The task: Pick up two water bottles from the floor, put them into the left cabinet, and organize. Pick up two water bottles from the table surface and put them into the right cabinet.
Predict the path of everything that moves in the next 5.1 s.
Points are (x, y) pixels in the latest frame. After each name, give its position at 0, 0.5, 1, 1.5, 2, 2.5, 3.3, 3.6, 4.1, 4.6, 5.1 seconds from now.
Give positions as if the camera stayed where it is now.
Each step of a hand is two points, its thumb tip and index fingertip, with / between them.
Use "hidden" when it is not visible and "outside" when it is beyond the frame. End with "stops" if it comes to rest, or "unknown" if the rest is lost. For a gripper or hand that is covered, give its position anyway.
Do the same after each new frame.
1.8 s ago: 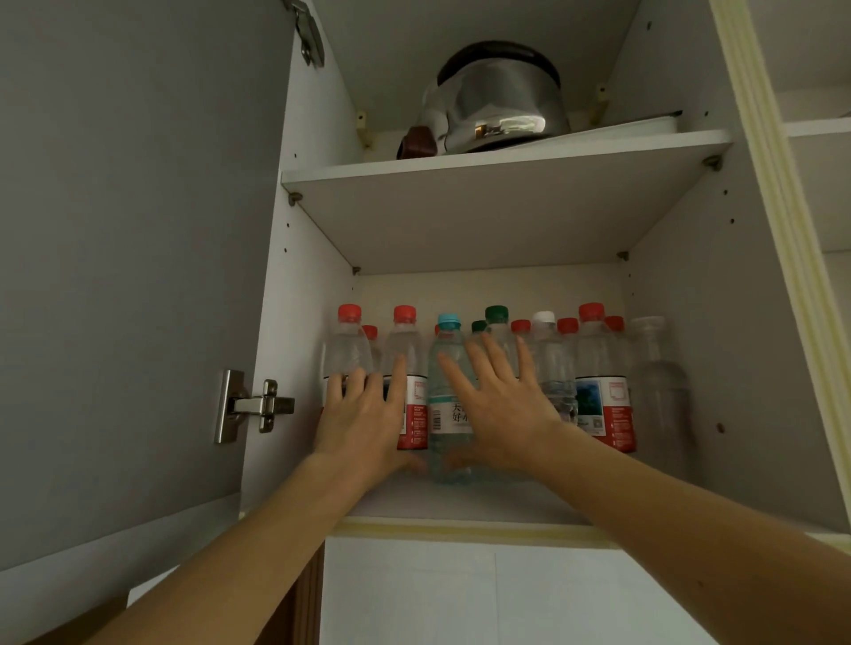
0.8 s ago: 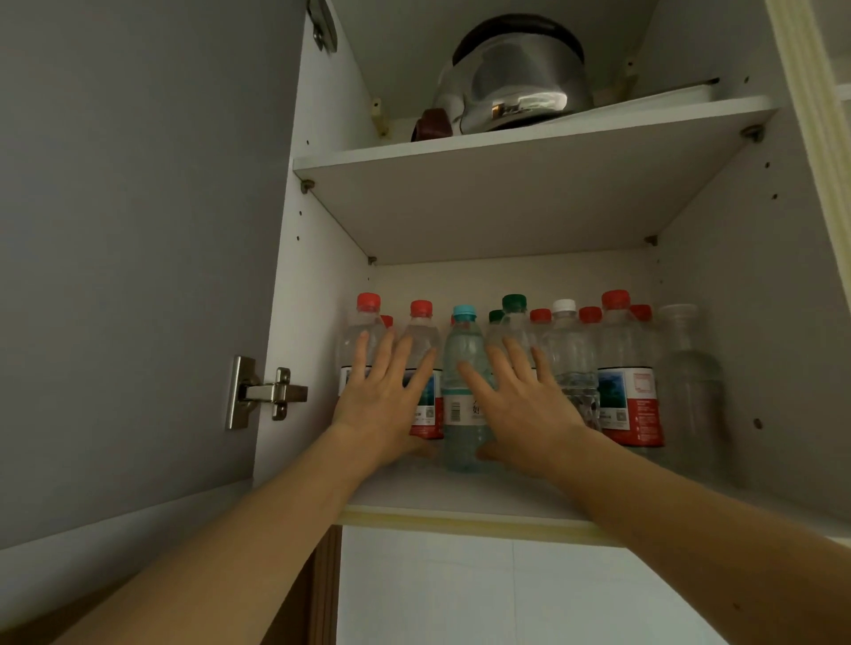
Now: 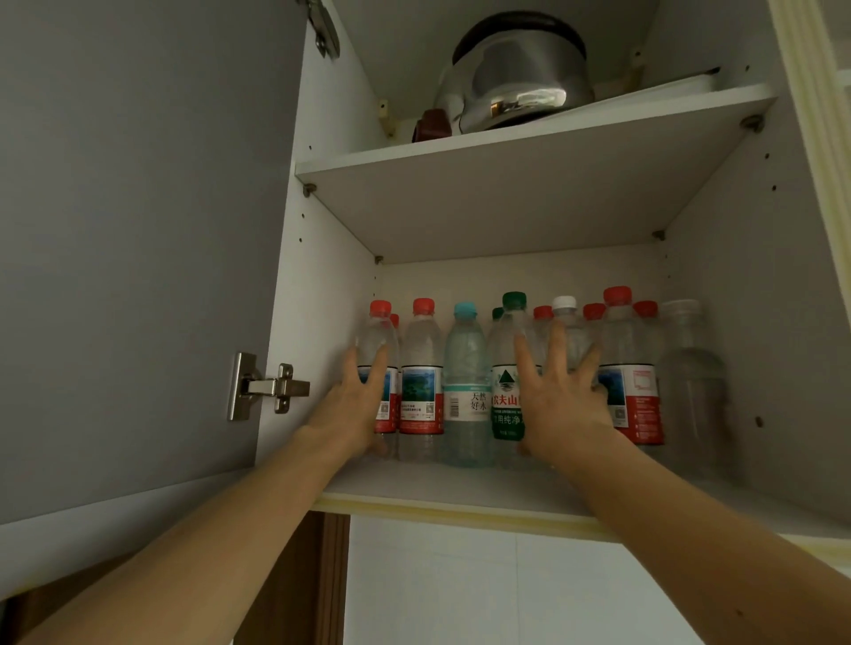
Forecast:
red-capped water bottle: (378, 380) (380, 379) (394, 384) stops
left hand: (386, 449)/(383, 342) (422, 420)/(387, 341) (583, 360)/(568, 351) outside unknown
right hand: (517, 433)/(523, 329) (524, 441)/(528, 335) (632, 455)/(651, 496) outside unknown

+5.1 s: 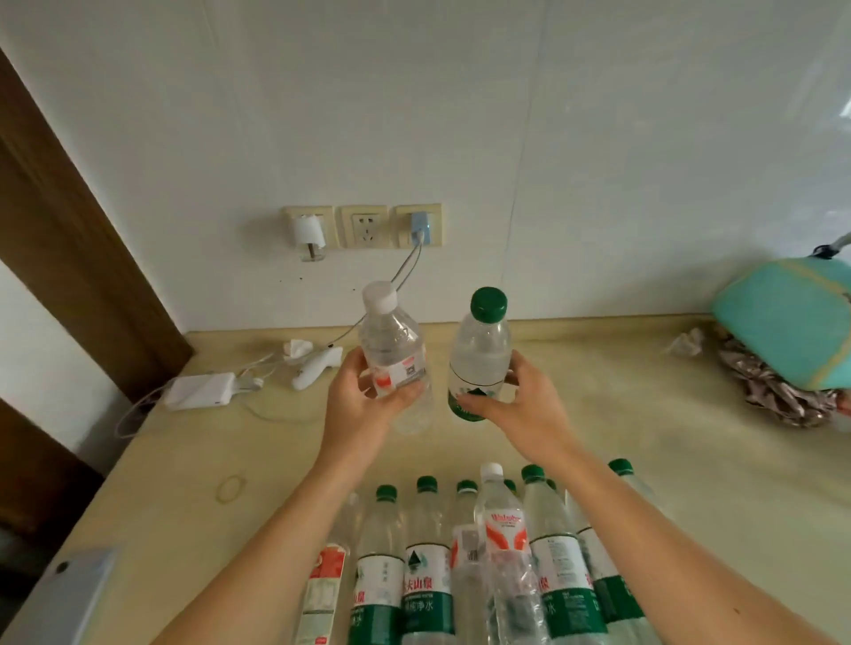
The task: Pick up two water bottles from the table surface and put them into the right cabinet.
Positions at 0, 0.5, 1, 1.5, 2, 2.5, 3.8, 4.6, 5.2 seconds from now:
white-capped bottle with red and white label: (396, 362) hidden hidden hidden outside outside hidden hidden hidden
green-capped bottle with green and white label: (479, 359) hidden hidden hidden outside outside hidden hidden hidden
white-capped bottle with red and white label: (509, 561) (509, 561) (509, 561) (509, 561) (509, 561) (509, 561) (509, 561) (504, 574) (513, 396)
green-capped bottle with green and white label: (558, 561) (558, 561) (558, 561) (558, 561) (558, 561) (558, 561) (558, 561) (556, 571) (554, 407)
left hand: (424, 378)/(393, 345) outside unknown
right hand: (457, 394)/(476, 351) (692, 19)/outside unknown

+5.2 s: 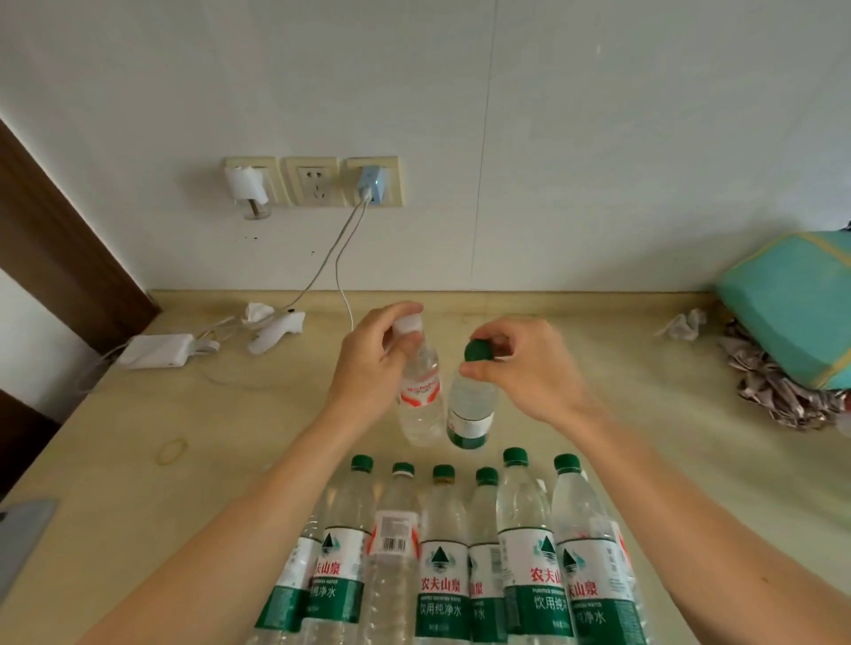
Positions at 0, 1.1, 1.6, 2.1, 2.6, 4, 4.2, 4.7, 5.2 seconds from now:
white-capped bottle with red and white label: (419, 386) (404, 385) (404, 387) (383, 343) hidden outside outside hidden hidden
green-capped bottle with green and white label: (472, 399) (474, 368) (474, 372) (472, 332) hidden hidden hidden hidden hidden
left hand: (414, 330)/(421, 305) (427, 396)/(395, 353) (428, 411)/(401, 380) (421, 370)/(388, 326) unknown
right hand: (458, 368)/(465, 346) (461, 383)/(487, 340) (455, 401)/(472, 364) (445, 368)/(479, 327) unknown

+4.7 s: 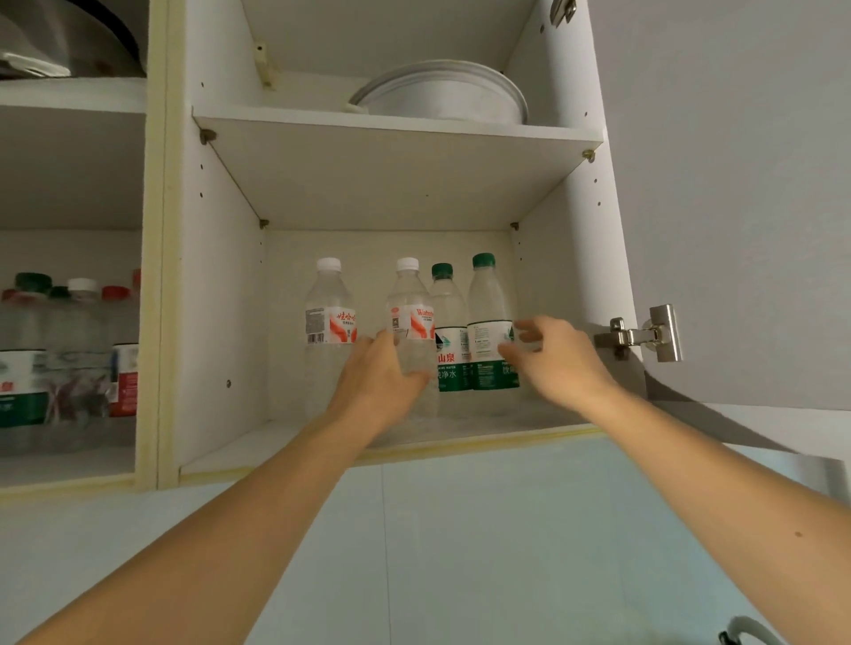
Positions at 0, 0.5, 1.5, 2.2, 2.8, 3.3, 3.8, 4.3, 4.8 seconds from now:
white-capped bottle with red and white label: (412, 343) (402, 328) stops
green-capped bottle with green and white label: (491, 336) (480, 317) stops
green-capped bottle with green and white label: hidden hidden outside outside outside outside outside outside (313, 637)
green-capped bottle with green and white label: hidden hidden outside outside outside outside outside outside (485, 621)
left hand: (432, 365)/(403, 333) (431, 537)/(425, 524) outside outside outside outside outside outside outside/(316, 604)
right hand: (501, 344)/(510, 324) (471, 565)/(457, 513) outside outside outside outside outside outside outside

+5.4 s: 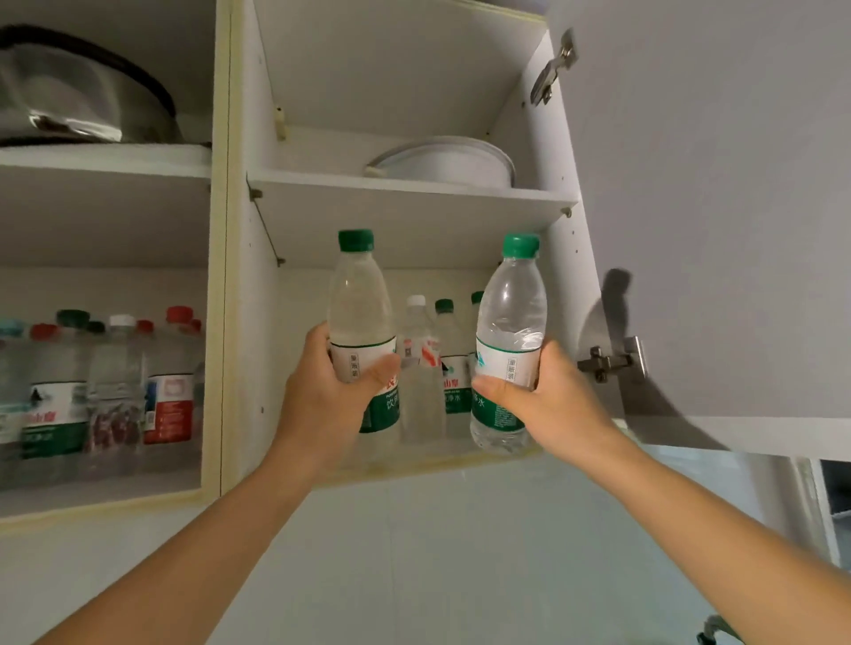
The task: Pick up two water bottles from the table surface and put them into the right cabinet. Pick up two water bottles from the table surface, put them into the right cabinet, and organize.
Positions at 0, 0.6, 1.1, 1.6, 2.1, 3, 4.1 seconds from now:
green-capped bottle with green and white label: (363, 348) (419, 366) (433, 364) (434, 364) (440, 363) hidden hidden
green-capped bottle with green and white label: (508, 346) (505, 360) (497, 359) (494, 360) (500, 359) hidden hidden
left hand: (392, 356)/(359, 328) (439, 361)/(418, 354) (454, 368)/(434, 360) (456, 371)/(424, 366) (450, 354)/(433, 343) outside outside
right hand: (473, 380)/(505, 347) (483, 369)/(507, 355) (480, 375)/(500, 359) (481, 378)/(497, 366) (503, 383)/(503, 361) outside outside

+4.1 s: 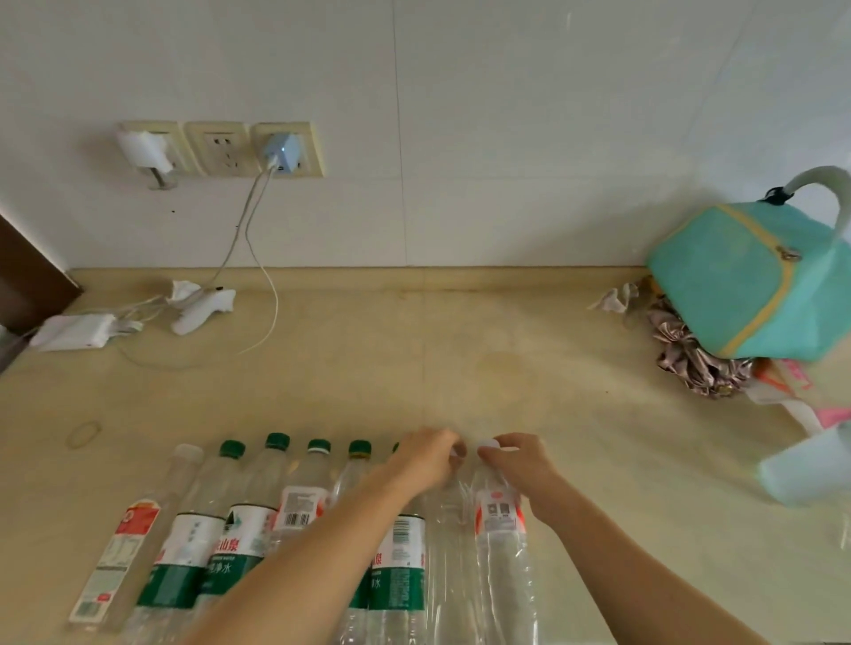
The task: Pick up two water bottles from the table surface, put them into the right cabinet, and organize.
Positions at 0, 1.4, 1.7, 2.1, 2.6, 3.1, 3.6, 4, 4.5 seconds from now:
clear unlabelled bottle with white cap: (452, 552) (462, 377) (462, 379) (417, 295) hidden hidden hidden hidden hidden
white-capped bottle with QR code label: (503, 543) (528, 433) (525, 425) (517, 330) hidden hidden hidden hidden hidden
left hand: (458, 458)/(463, 448) (474, 417)/(464, 373) (474, 419)/(463, 381) (443, 342)/(429, 302) unknown
right hand: (479, 453)/(486, 449) (507, 470)/(523, 421) (500, 468)/(507, 430) (471, 373)/(485, 342) unknown

